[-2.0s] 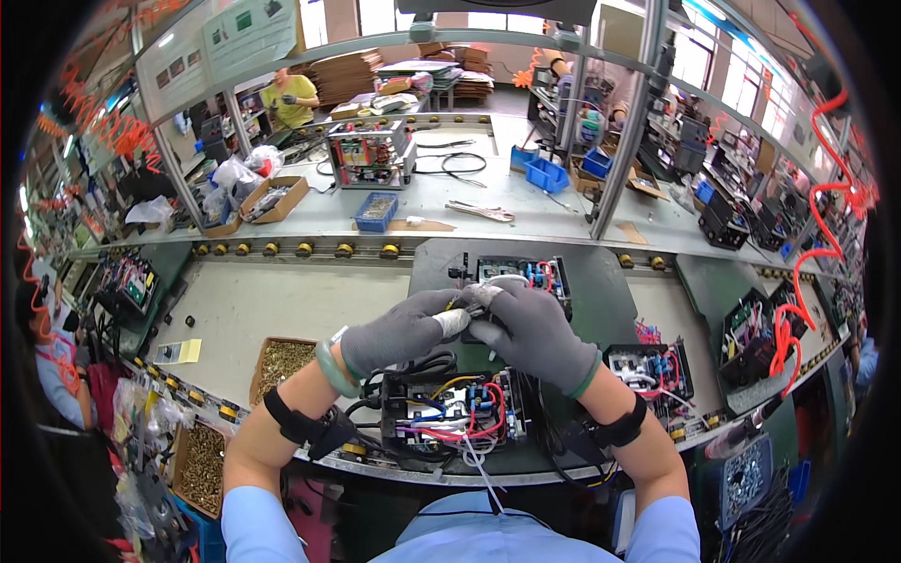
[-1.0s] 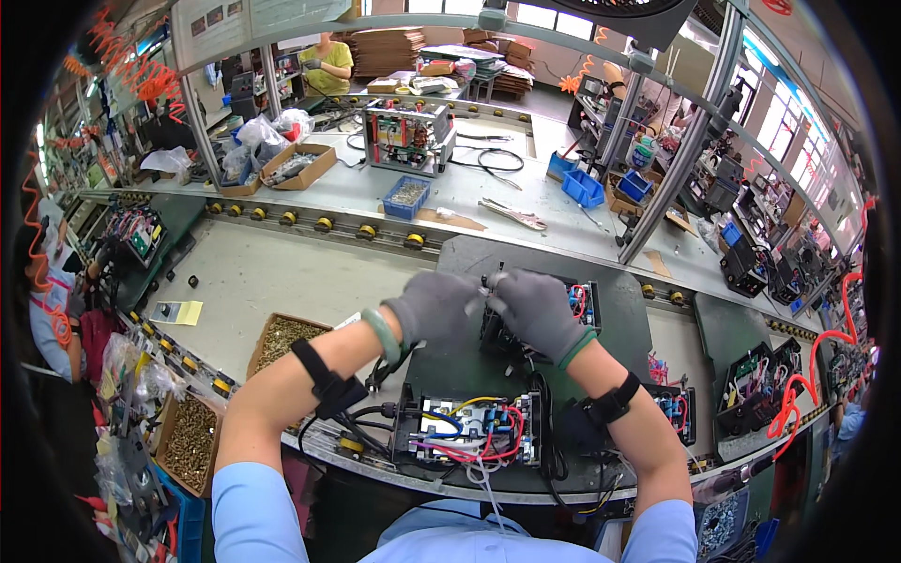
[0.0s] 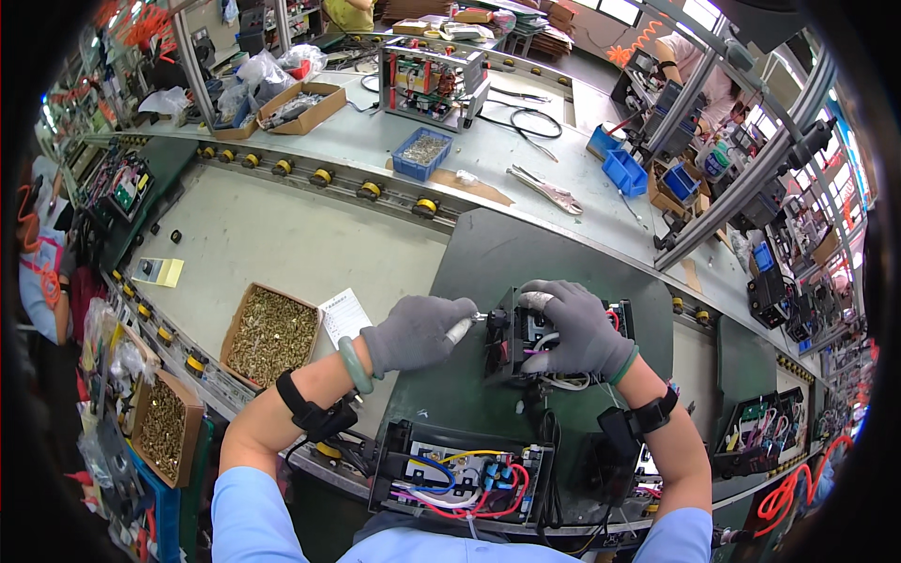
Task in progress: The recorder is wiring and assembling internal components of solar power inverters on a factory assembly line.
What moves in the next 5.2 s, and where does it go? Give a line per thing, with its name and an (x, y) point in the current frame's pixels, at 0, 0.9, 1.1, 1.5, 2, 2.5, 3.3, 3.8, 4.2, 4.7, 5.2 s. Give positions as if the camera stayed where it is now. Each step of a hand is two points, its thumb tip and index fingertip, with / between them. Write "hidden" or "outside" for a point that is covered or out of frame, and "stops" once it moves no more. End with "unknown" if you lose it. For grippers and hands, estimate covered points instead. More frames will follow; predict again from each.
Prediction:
black power cord: (401, 359) (409, 366) (400, 359) (389, 369) (394, 370) (392, 365) (357, 328) (406, 289) (412, 350) (453, 292) (456, 279)
open black inverter chassis: (558, 338) (564, 341) (565, 342) (573, 343) stops
left hand: (464, 324)/(471, 314) (476, 325)/(475, 315) (470, 333)/(472, 319) (479, 329)/(484, 306) (511, 291)/(509, 288) (461, 330)/(467, 315) (405, 314)/(402, 306) (419, 309)/(412, 305) (449, 317)/(450, 313) (471, 313)/(471, 304) (464, 309)/(458, 300)
right hand: (530, 362)/(525, 302) (523, 369)/(525, 309) (526, 364)/(522, 312) (522, 360)/(518, 308) (526, 324)/(515, 306) (513, 328)/(514, 318) (557, 304)/(559, 304) (567, 304)/(564, 309) (566, 300)/(562, 306) (585, 286)/(579, 293) (598, 281)/(587, 292)

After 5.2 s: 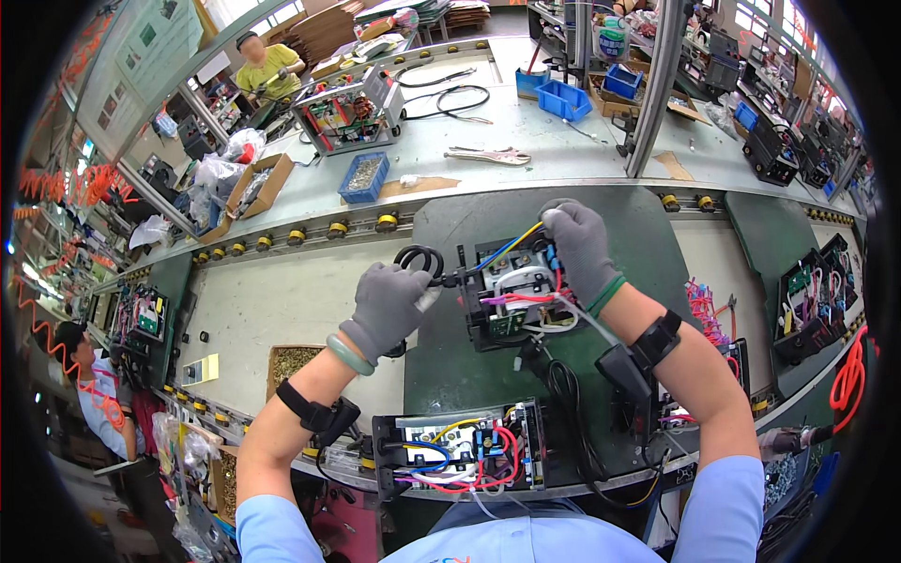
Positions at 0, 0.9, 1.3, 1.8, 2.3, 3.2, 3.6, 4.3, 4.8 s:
black power cord: (410, 274) (393, 309) (450, 346) (429, 350) (431, 345) (425, 347) (437, 362) (419, 293) (424, 290)
left hand: (432, 297)/(424, 292) (407, 318)/(399, 334) (453, 322)/(428, 340) (493, 258)/(488, 250) (488, 265)/(486, 263) (464, 237)/(457, 237) (464, 292)/(453, 294) (451, 322)/(455, 320) (451, 322)/(458, 312)
right hand: (547, 217)/(543, 233) (542, 219)/(538, 232) (533, 218)/(529, 227) (513, 214)/(527, 218) (509, 239)/(526, 243) (474, 252)/(463, 248) (487, 293)/(482, 281) (500, 292)/(498, 286) (505, 307)/(504, 298)

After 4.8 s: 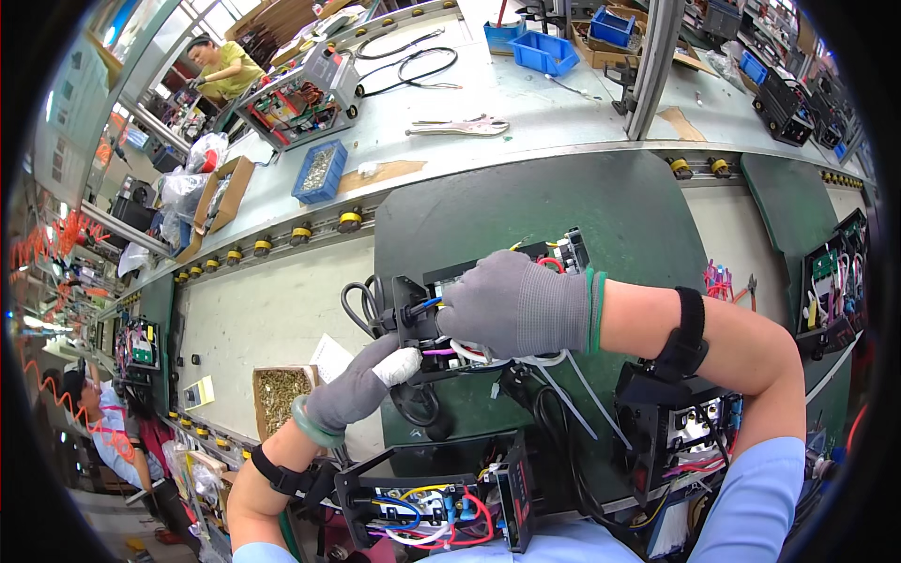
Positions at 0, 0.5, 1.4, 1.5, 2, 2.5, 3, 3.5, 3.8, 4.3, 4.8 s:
black power cord: (380, 318) (377, 315) (391, 421) (385, 424) (352, 343) (350, 331) (344, 364) (366, 540) stops
black power cord: (560, 439) (560, 439) (560, 439) (560, 439) (560, 439) (560, 439) (560, 439) (560, 439) (571, 451) (577, 471) (680, 538)
open black inverter chassis: (493, 307) (494, 307) (507, 318) (507, 318) (508, 311) (504, 308) (503, 329) (509, 343) stops
left hand: (415, 356)/(428, 333) (416, 363)/(429, 338) (435, 322)/(416, 316) (448, 313)/(426, 308) (452, 366)/(418, 352) (452, 361)/(419, 346) (454, 361)/(438, 334) outside outside (606, 507)/(609, 487) (670, 542)/(629, 512)
right hand: (480, 333)/(477, 323) (478, 335)/(475, 325) (456, 317)/(445, 303) (460, 321)/(457, 303) (475, 321)/(482, 312) (486, 325)/(485, 318) (504, 333)/(485, 322) (588, 518)/(607, 480) (582, 501)/(597, 470) (653, 549)/(655, 536) unknown

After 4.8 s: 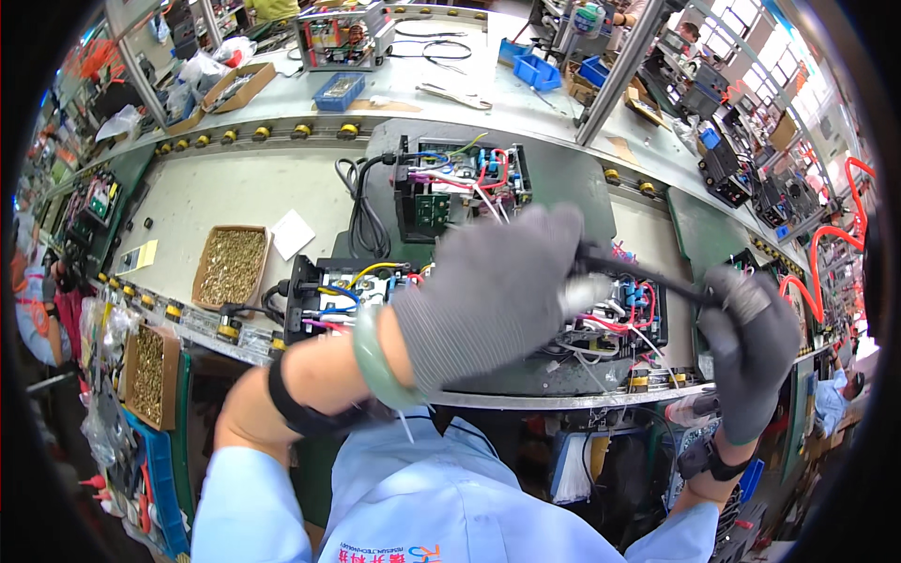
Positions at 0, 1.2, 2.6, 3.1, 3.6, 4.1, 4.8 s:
black power cord: (598, 263) (421, 250) (426, 253) (412, 242) (405, 239) stops
left hand: (593, 288)/(552, 252) (546, 289)/(541, 306) (552, 319)/(558, 334) (561, 310)/(560, 329) (520, 277)/(509, 280) stops
right hand: (705, 314)/(716, 274) (582, 239)/(577, 227) (554, 317)/(551, 296) (555, 308)/(559, 292) (569, 307)/(575, 284) (562, 313)/(568, 296) (563, 315)/(568, 298)

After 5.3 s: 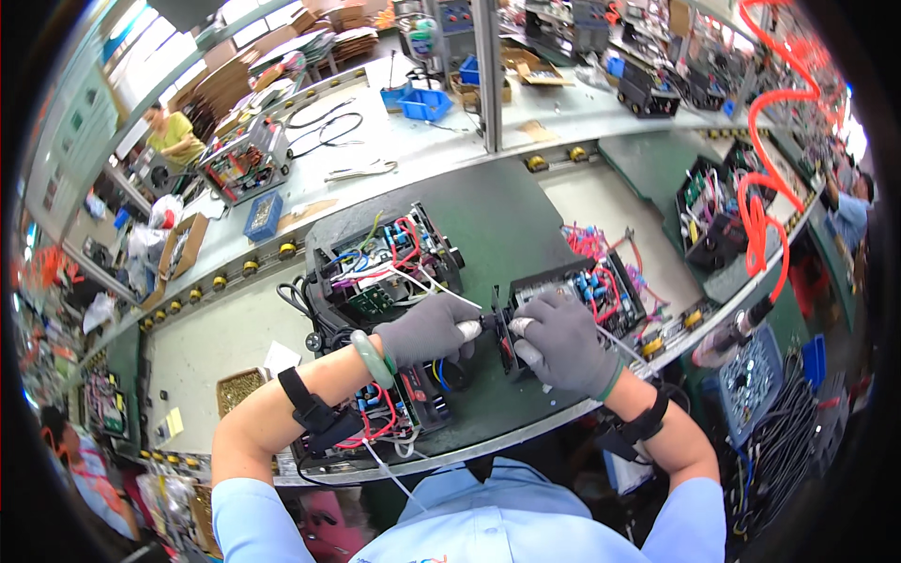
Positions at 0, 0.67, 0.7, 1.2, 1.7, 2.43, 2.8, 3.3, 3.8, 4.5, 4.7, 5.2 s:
black power cord: (352, 342) (353, 336) (355, 334) (362, 337) (358, 338) (378, 327) (399, 331) (436, 344) (380, 337) (380, 345) (432, 354) (370, 344)
left hand: (479, 332)/(473, 342) (475, 336)/(468, 352) (475, 338)/(471, 356) (485, 339)/(475, 351) (479, 336)/(480, 336) (465, 320)/(461, 314) (468, 335)/(460, 329) (521, 285)/(512, 270) (531, 291)/(535, 281) (529, 283)/(526, 275) (518, 263)/(505, 251) (529, 316)/(509, 319)
right hand: (519, 345)/(518, 329) (516, 344)/(516, 333) (516, 345)/(517, 333) (521, 308)/(520, 298) (513, 309)/(520, 306) (557, 284)/(563, 286) (579, 269)/(572, 280) (573, 272)/(577, 273) (556, 279)/(549, 260) (543, 252)/(541, 242) (528, 252)/(523, 242) (530, 320)/(522, 304)

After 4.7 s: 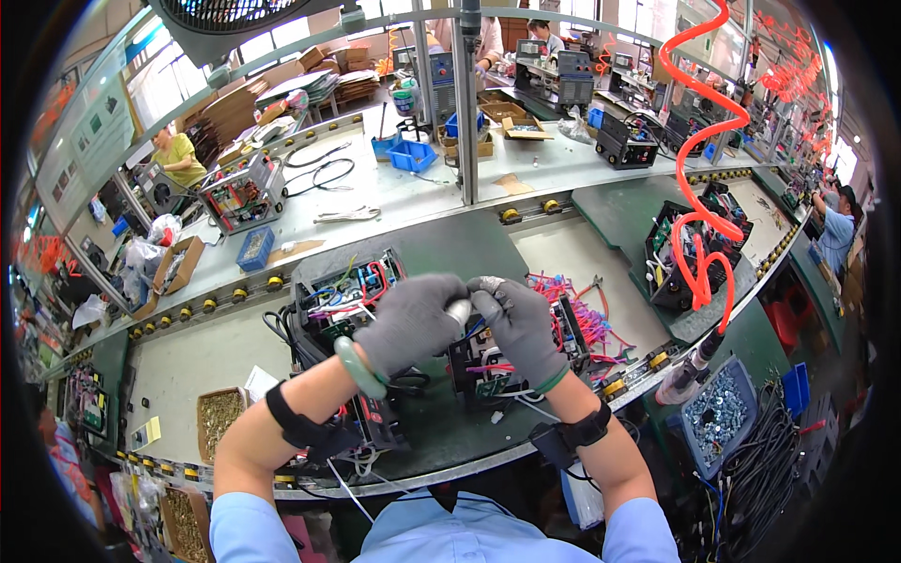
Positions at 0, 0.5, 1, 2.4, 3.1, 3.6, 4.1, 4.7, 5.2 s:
black power cord: (387, 380) (332, 365) (343, 365) (386, 349) (367, 355) (332, 353) (334, 361) (342, 367) (342, 365)
left hand: (467, 303)/(457, 292) (470, 349)/(454, 351) (457, 372)/(434, 388) (447, 379)/(448, 396) (454, 383)/(448, 399) (440, 352)/(432, 340) (475, 372)/(467, 359) (466, 386)/(450, 396) (462, 391)/(460, 394)
right hand: (475, 294)/(474, 285) (476, 354)/(469, 340) (493, 348)/(488, 340) (485, 361)/(480, 360) (490, 366)/(483, 361) (463, 335)/(451, 327) (493, 366)/(485, 357) (492, 354)/(490, 351) (499, 365)/(493, 357)

